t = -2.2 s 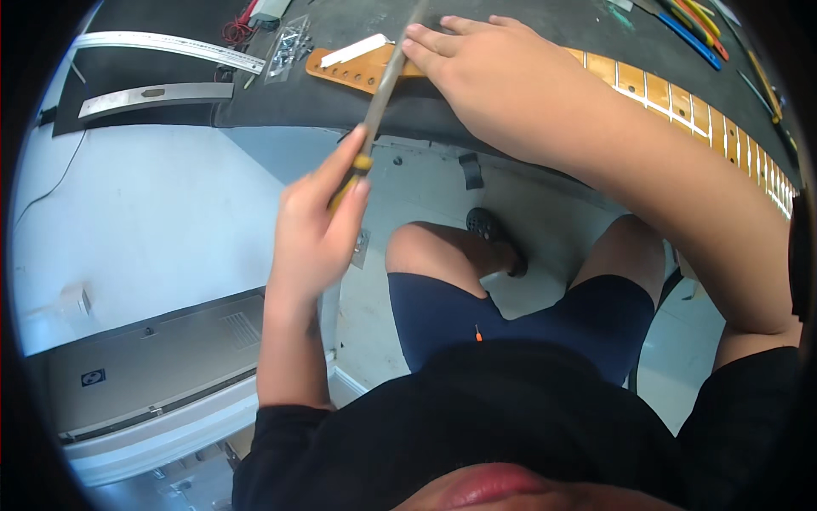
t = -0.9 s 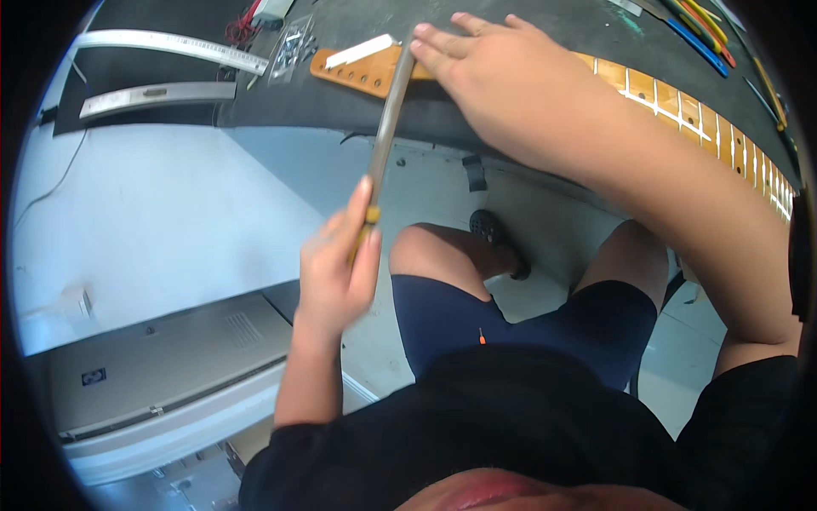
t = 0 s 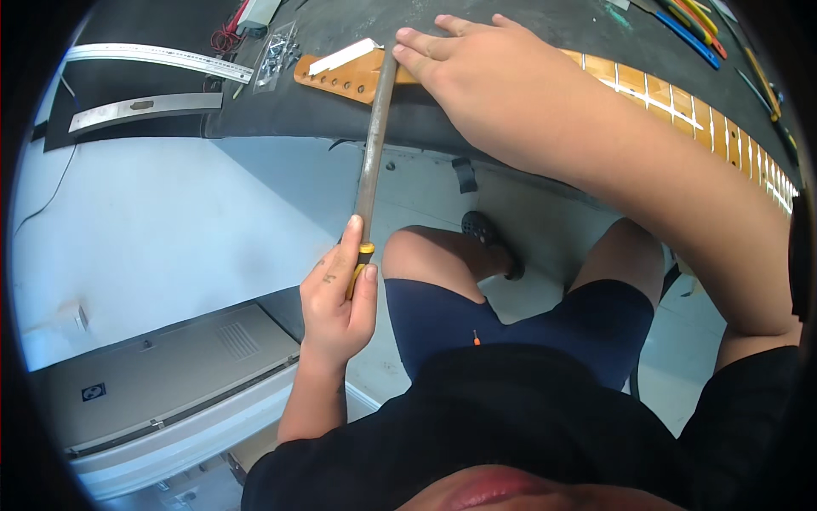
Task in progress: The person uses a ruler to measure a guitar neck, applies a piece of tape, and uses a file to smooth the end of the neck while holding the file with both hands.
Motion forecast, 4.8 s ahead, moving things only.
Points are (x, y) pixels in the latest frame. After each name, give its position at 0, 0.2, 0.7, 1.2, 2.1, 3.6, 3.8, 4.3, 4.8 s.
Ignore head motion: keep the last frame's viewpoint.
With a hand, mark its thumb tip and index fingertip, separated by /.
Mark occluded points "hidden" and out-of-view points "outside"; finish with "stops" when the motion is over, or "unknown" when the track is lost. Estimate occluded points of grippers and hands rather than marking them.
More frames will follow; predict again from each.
large file with yellow and black handle: (370, 179) (388, 74) outside (310, 34) (298, 9) outside outside (304, 22) outside
left hand: (368, 250)/(361, 197) (377, 146)/(371, 90) outside (299, 10)/outside (289, 11)/outside (280, 17)/outside (282, 17)/outside (294, 8)/outside (308, 4)/outside
right hand: (455, 88)/(417, 39) (456, 74)/(409, 33) (476, 90)/(425, 43) (508, 110)/(449, 50) (482, 110)/(430, 45) (531, 272)/(529, 271) (524, 276)/(524, 271) (448, 136)/(395, 71) (448, 147)/(395, 67)

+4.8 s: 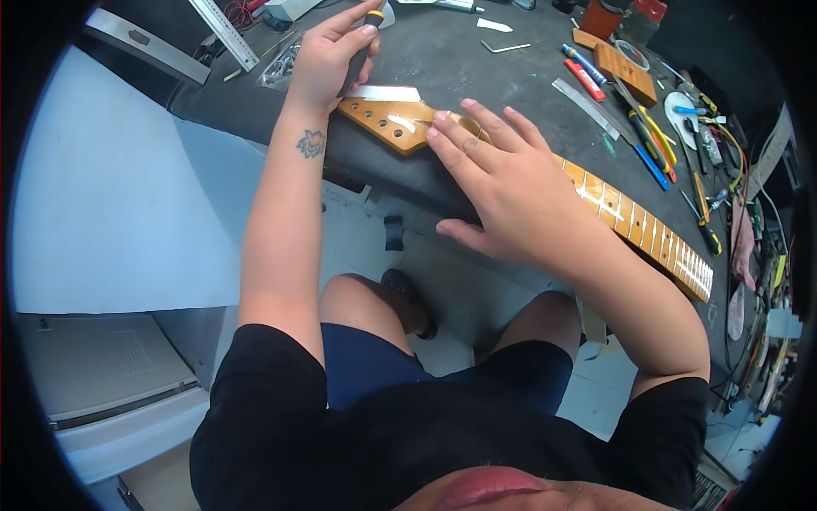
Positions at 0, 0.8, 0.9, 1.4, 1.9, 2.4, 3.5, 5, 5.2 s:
large file with yellow and black handle: (374, 17) (367, 156) (366, 170) (377, 210) (376, 225) (408, 161) (415, 153) (392, 220) (401, 202)
left hand: (368, 29)/(378, 3) (331, 221)/(333, 156) (331, 244)/(336, 178) (345, 298)/(353, 237) (353, 279)/(372, 217) (370, 249)/(381, 187) (377, 237)/(391, 178) (371, 280)/(385, 226) (374, 281)/(389, 225)
right hand: (450, 214)/(437, 131) (464, 187)/(465, 116) (463, 184)/(466, 115) (457, 184)/(465, 109) (456, 182)/(459, 106) (457, 185)/(461, 107) (454, 182)/(461, 102) (442, 186)/(455, 106) (445, 186)/(458, 107)

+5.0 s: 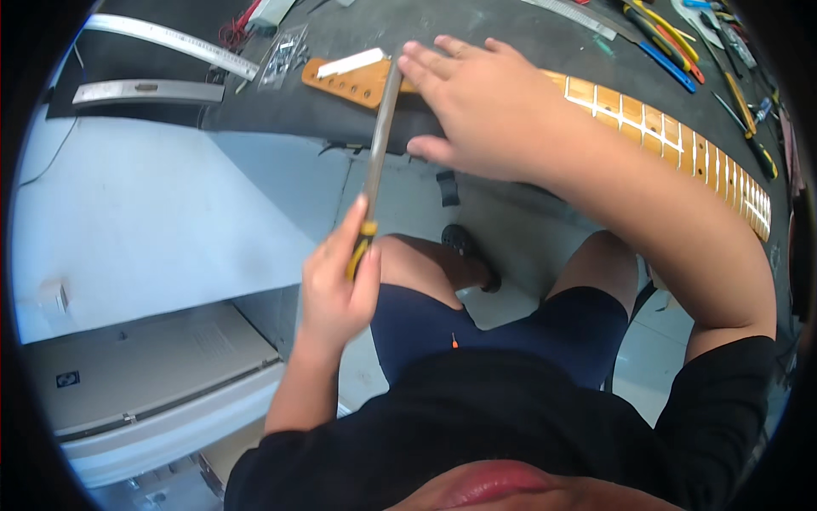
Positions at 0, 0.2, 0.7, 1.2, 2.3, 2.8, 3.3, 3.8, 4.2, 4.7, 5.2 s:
large file with yellow and black handle: (375, 172) (382, 155) (379, 132) (369, 174) (374, 140) (376, 138) (375, 117) (371, 138) (362, 162) (378, 124) (374, 141)
left hand: (369, 231)/(366, 180) (373, 232)/(371, 178) (371, 210)/(371, 153) (365, 242)/(362, 185) (358, 205)/(359, 148) (355, 210)/(363, 153) (358, 183)/(365, 131) (351, 205)/(358, 148) (348, 227)/(349, 171) (362, 200)/(367, 144) (352, 213)/(356, 157)
right hand: (426, 130)/(415, 52) (428, 130)/(418, 51) (425, 128)/(418, 48) (425, 129)/(419, 49) (420, 135)/(415, 49) (425, 133)/(422, 46) (421, 130)/(419, 45) (424, 134)/(421, 49) (424, 133)/(419, 48) (432, 123)/(429, 42) (421, 126)/(422, 41)

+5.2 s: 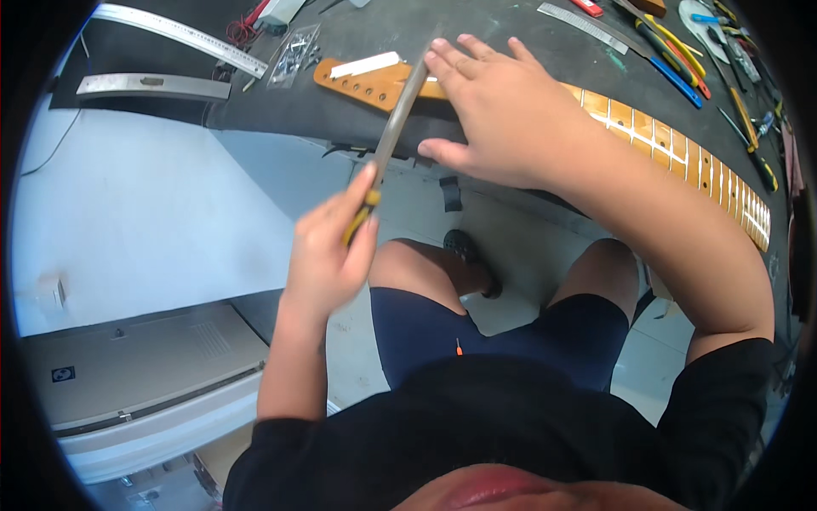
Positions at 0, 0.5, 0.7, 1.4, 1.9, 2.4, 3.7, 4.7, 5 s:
large file with yellow and black handle: (387, 149) (386, 170) (390, 130) (389, 150) (380, 139) (387, 138) (326, 54) (334, 54) (319, 57)
left hand: (364, 221)/(369, 165) (367, 235)/(369, 182) (368, 213)/(373, 158) (366, 229)/(369, 172) (358, 211)/(366, 151) (361, 211)/(368, 152) (323, 94)/(319, 52) (326, 84)/(319, 43) (315, 92)/(310, 45)
right hand: (434, 135)/(437, 51) (438, 137)/(443, 52) (432, 136)/(436, 49) (440, 138)/(439, 52) (432, 135)/(437, 50) (436, 143)/(440, 54) (460, 129)/(449, 58) (498, 154)/(450, 65) (493, 156)/(449, 69)

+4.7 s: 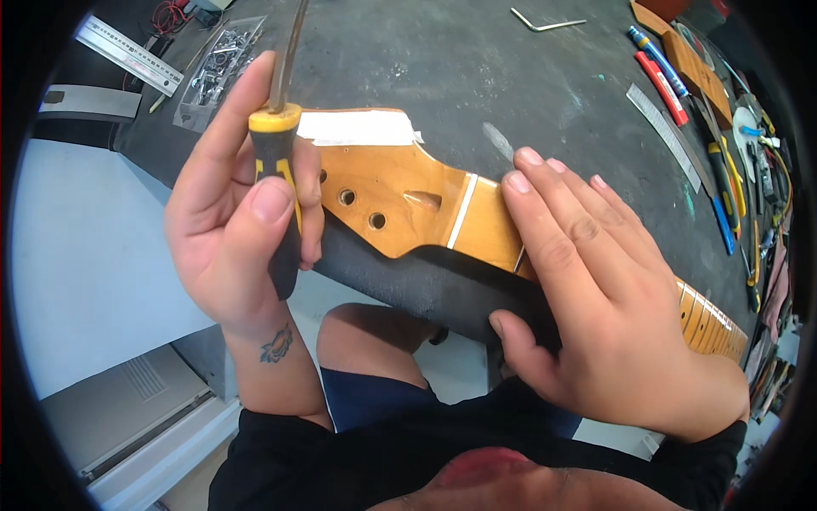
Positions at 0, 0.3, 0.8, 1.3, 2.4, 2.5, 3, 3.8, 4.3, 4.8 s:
large file with yellow and black handle: (278, 96) (248, 105) (269, 59) outside hidden hidden hidden hidden hidden hidden
thin dark flat metal file: hidden hidden hidden hidden hidden hidden hidden (362, 309) (381, 299) (410, 254)
left hand: (260, 181)/(253, 63) (239, 205)/(234, 69) (242, 148)/(260, 44) outside unknown
right hand: (534, 318)/(511, 178) (529, 324)/(509, 187) (502, 293)/(477, 180) (452, 292)/(422, 198) (440, 299)/(422, 224) (437, 302)/(423, 234) (446, 292)/(414, 209) (480, 283)/(476, 179) (481, 275)/(468, 171) (498, 273)/(486, 184)

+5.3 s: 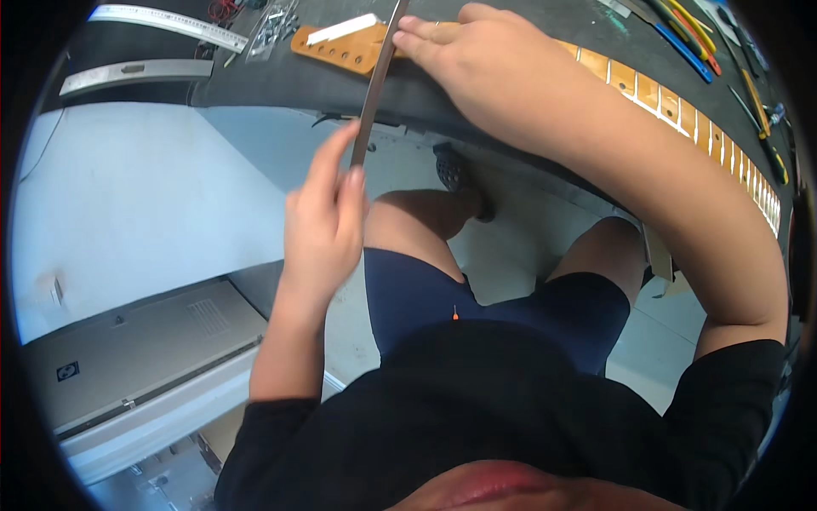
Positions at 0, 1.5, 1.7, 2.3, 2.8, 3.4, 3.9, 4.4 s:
thin dark flat metal file: (373, 97) (370, 110) (379, 66) (379, 52) (367, 100) (367, 117) (374, 99) (371, 74)
left hand: (356, 169)/(356, 124) (352, 163)/(355, 115) (352, 148)/(359, 100) (347, 145)/(353, 98) (339, 182)/(342, 136) (346, 187)/(348, 138) (347, 186)/(349, 136) (354, 157)/(354, 109)

